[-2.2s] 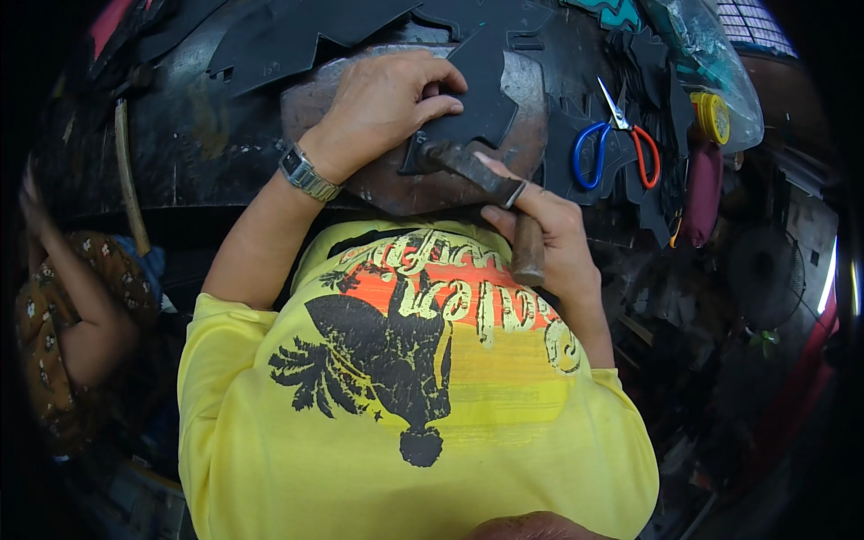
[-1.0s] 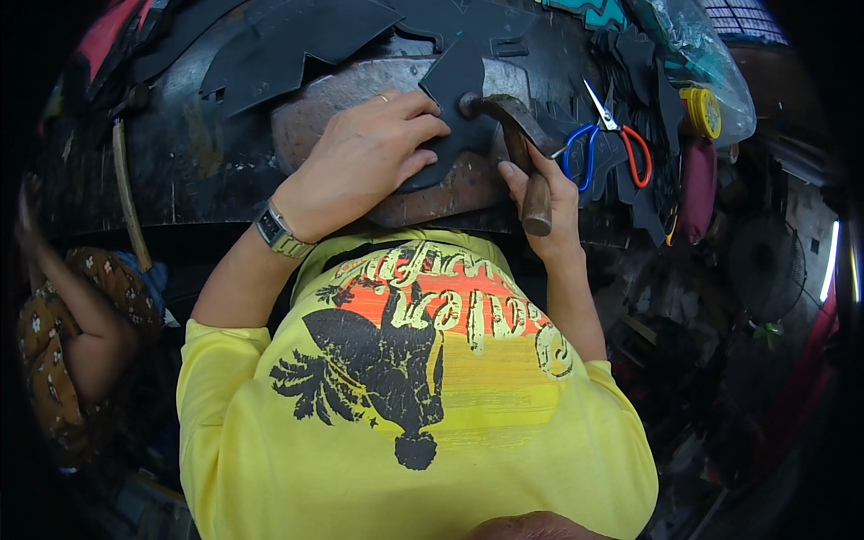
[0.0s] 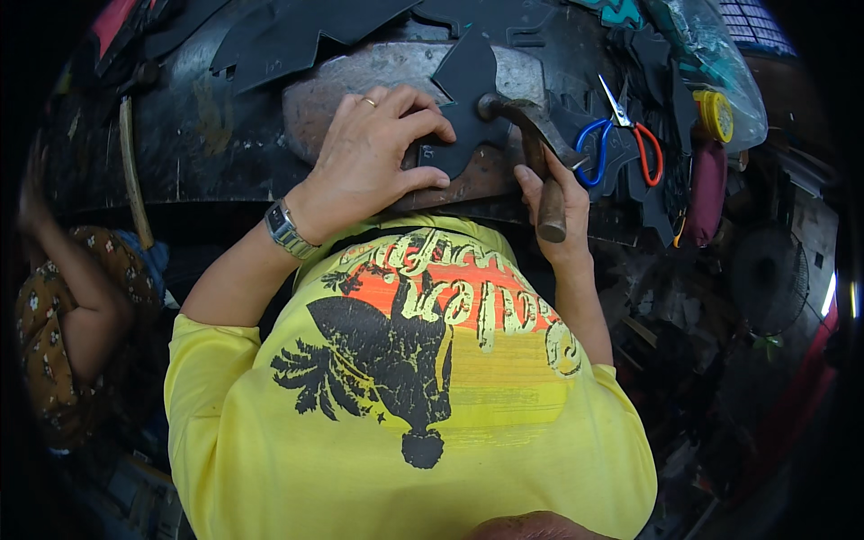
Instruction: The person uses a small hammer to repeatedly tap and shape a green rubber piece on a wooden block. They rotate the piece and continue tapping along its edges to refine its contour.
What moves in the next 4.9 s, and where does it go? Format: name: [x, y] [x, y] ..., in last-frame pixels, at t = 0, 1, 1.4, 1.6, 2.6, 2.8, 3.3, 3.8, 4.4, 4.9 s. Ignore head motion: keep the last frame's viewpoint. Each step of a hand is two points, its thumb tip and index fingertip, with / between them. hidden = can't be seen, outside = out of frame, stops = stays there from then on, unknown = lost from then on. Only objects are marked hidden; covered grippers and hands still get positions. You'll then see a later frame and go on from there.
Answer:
small hammer with wooden handle: [532, 143] [543, 165] [545, 159] [544, 158] [595, 103] [584, 106] [529, 95] [493, 151] [447, 190] [540, 90]
awl with wooden handle: [552, 208] [564, 237] [568, 232] [565, 230] [612, 197] [601, 194] [549, 162] [530, 234] [513, 249] [567, 160]
black notched rubber piece: [462, 111] [473, 118] [476, 115] [468, 129] [479, 154] [478, 151] [461, 147] [454, 153] [463, 149] [485, 152]
left hand: [435, 181]/[443, 136] [459, 137]/[471, 105] [465, 126]/[489, 88] [476, 99]/[495, 61] [483, 117]/[476, 97] [464, 132]/[473, 112] [409, 167]/[411, 122] [413, 176]/[407, 79] [414, 188]/[402, 85] [444, 167]/[439, 131]
right hand: [512, 173]/[524, 145] [533, 199]/[544, 155] [533, 194]/[544, 150] [532, 189]/[544, 146] [583, 143]/[595, 116] [573, 143]/[588, 114] [533, 121]/[543, 83] [494, 189]/[493, 139] [465, 218]/[440, 167] [544, 114]/[558, 76]

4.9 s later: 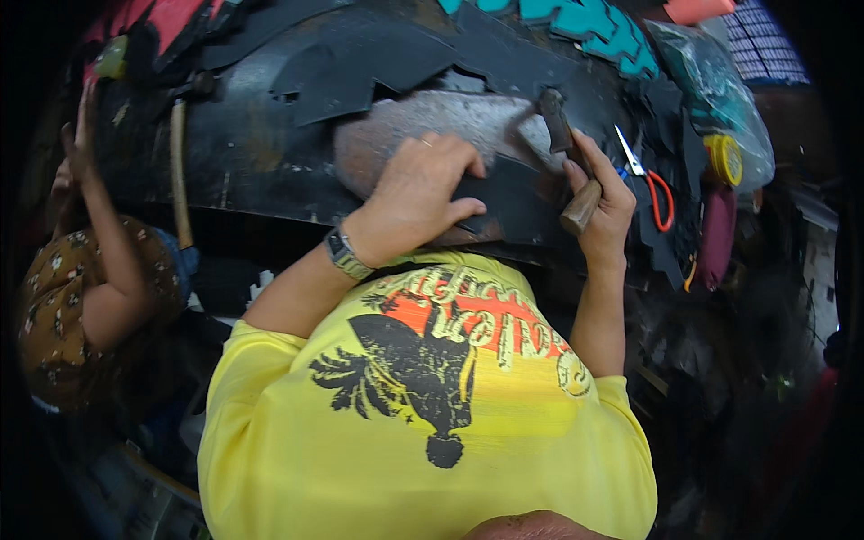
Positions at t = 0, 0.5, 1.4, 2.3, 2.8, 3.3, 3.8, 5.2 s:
small hammer with wooden handle: [562, 140] [531, 128] [529, 131] [530, 128] [518, 130] [522, 125] hidden [565, 112]
awl with wooden handle: [583, 205] [516, 187] [511, 188] [508, 187] [512, 190] [520, 185] [521, 175] [559, 175]
black notched rubber piece: [510, 196] [372, 69] [369, 39] [357, 44] stops
teal rubber piece with black edging: hidden outside outside outside [506, 56] [459, 166] [450, 157] [459, 175]
left hand: [473, 208]/[471, 174] [343, 98]/[321, 63] [331, 44]/[301, 38] [487, 63]/[501, 23] [504, 65]/[524, 53] [430, 177]/[436, 158] [457, 166]/[469, 92] [429, 165]/[442, 111]
right hand: [564, 163]/[577, 128] [522, 156]/[523, 126] [522, 156]/[521, 126] [513, 156]/[523, 127] [512, 154]/[530, 126] [519, 146]/[534, 126] [522, 143]/[533, 128] [511, 152]/[523, 129]

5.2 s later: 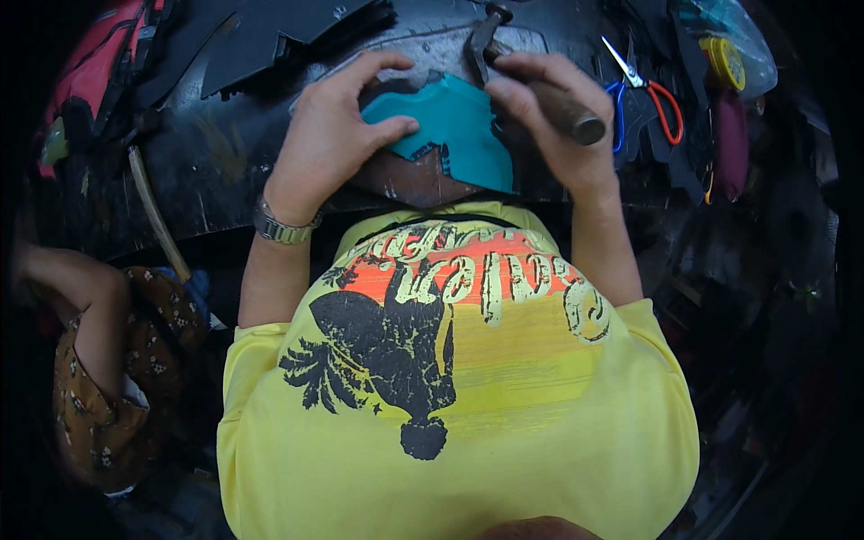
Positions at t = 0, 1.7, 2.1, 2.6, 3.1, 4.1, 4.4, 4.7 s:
small hammer with wooden handle: [506, 57] [506, 57] [506, 57] [506, 57] [506, 57] [506, 57] [506, 57] [536, 26]
awl with wooden handle: [556, 105] [550, 124] [546, 130] [537, 132] [522, 145] [539, 131] [534, 133] [578, 50]
teal rubber piece with black edging: [443, 124] [461, 160] [465, 165] [462, 156] stops
left hand: [406, 123]/[404, 62] [429, 142]/[461, 94] [429, 149]/[466, 102] [434, 143]/[454, 101] [435, 137]/[455, 109] [433, 136]/[453, 114] [432, 144]/[455, 112] [433, 141]/[440, 126]
right hand: [494, 90]/[503, 60] [506, 121]/[507, 111] [501, 120]/[502, 110] [493, 123]/[493, 112] [478, 124]/[483, 113] [486, 124]/[489, 115] [484, 123]/[487, 113] [546, 39]/[559, 18]

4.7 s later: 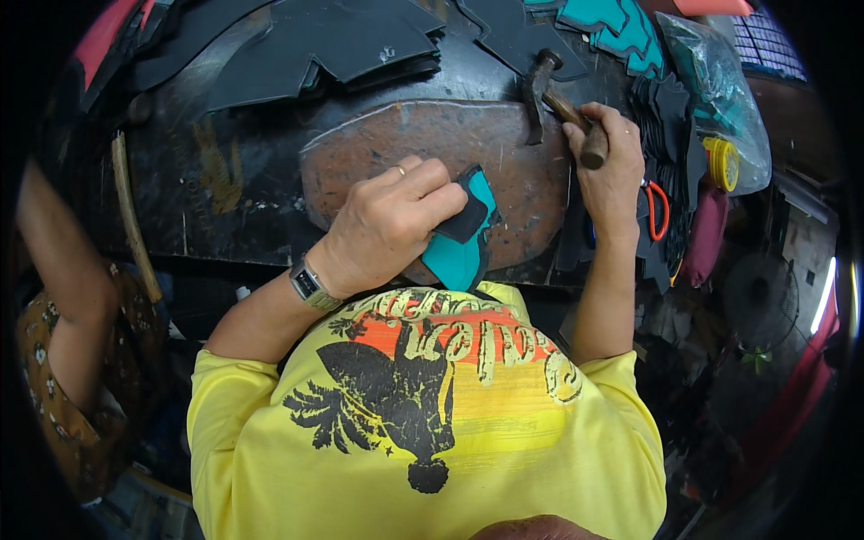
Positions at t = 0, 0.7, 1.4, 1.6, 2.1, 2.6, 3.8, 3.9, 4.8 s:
small hammer with wooden handle: [564, 111] [561, 187] [516, 197] [517, 193] [545, 198] [490, 193] [570, 150] [560, 147] [560, 162]
awl with wooden handle: [595, 143] [587, 261] [539, 257] [540, 251] [567, 285] [515, 257] [586, 219] [583, 219] [468, 246]
teal rubber piece with black edging: [462, 229] [458, 231] [455, 222] [452, 223] [468, 220] [463, 226] [473, 221] [474, 222] [436, 210]
left hand: [439, 211]/[452, 201] [433, 213]/[446, 204] [427, 198]/[438, 176] [414, 186]/[427, 170] [428, 210]/[442, 194] [427, 212]/[437, 201] [430, 217]/[435, 207] [431, 218]/[435, 210] [407, 206]/[415, 184]
right hand: [568, 124]/[587, 107] [526, 228]/[549, 181] [505, 226]/[520, 191] [504, 227]/[517, 193] [510, 226]/[536, 184] [497, 222]/[508, 180] [569, 189]/[577, 157] [565, 186]/[578, 158] [452, 247]/[450, 227]

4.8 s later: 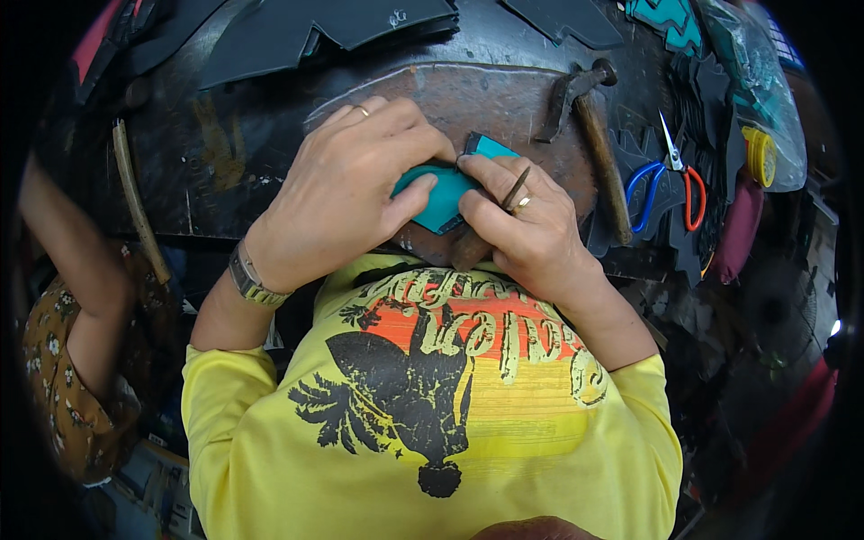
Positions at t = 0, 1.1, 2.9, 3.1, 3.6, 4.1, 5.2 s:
small hammer with wooden handle: [594, 135] [594, 135] [594, 135] [594, 135] [600, 114] [561, 182] [641, 97]
awl with wooden handle: [491, 224] [478, 248] [490, 254] [478, 250] [610, 159] [572, 267] [633, 128]
teal rubber piece with black edging: [456, 184] [483, 175] [481, 183] [482, 175] [509, 177] [498, 176] [520, 176]
left hand: [423, 179]/[432, 154] [422, 196]/[433, 178] [418, 186]/[418, 175] [419, 178]/[421, 170] [445, 166]/[443, 156] [456, 150]/[451, 142] [444, 151]/[437, 138]
right hand: [474, 224]/[471, 203] [476, 250]/[461, 222] [469, 248]/[463, 215] [467, 245]/[459, 217] [610, 152]/[622, 120] [560, 231]/[564, 191] [637, 135]/[642, 87]

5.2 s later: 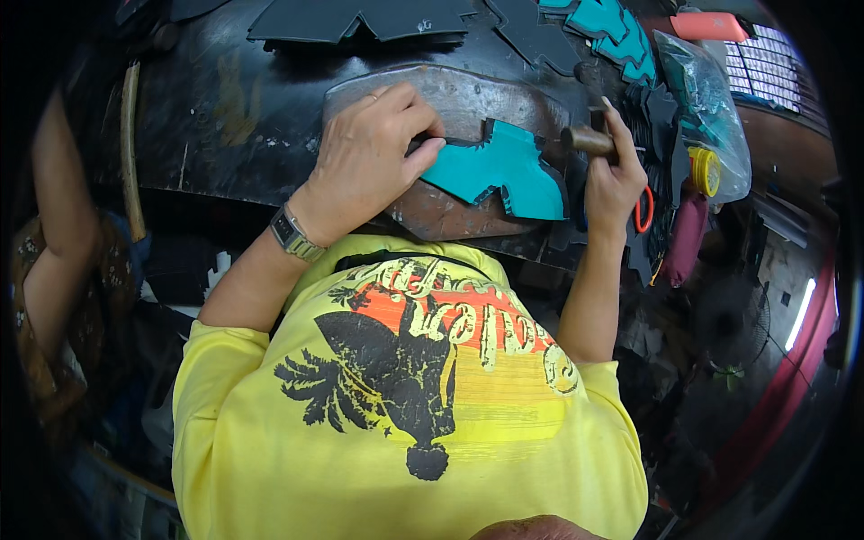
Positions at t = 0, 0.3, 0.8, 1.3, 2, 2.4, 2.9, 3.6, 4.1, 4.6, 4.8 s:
awl with wooden handle: [590, 140] [612, 122] [504, 191] [473, 222] [491, 216] [490, 219] [488, 217] [490, 216] [481, 222] [493, 217] [492, 218]
left hand: [434, 143]/[430, 130] [437, 145]/[431, 133] [444, 151]/[439, 138] [442, 151]/[439, 137] [441, 150]/[448, 138] [442, 150]/[446, 139] [443, 150]/[444, 144] [436, 156]/[438, 140] stops
right hand: [593, 147]/[600, 106] [607, 115]/[621, 94] [464, 181]/[487, 154] [453, 198]/[456, 189] [463, 191]/[469, 182] [461, 194]/[468, 183] [460, 194]/[466, 185] [461, 193]/[468, 185] [457, 196]/[459, 186] [463, 193]/[468, 184] [463, 195]/[466, 185]

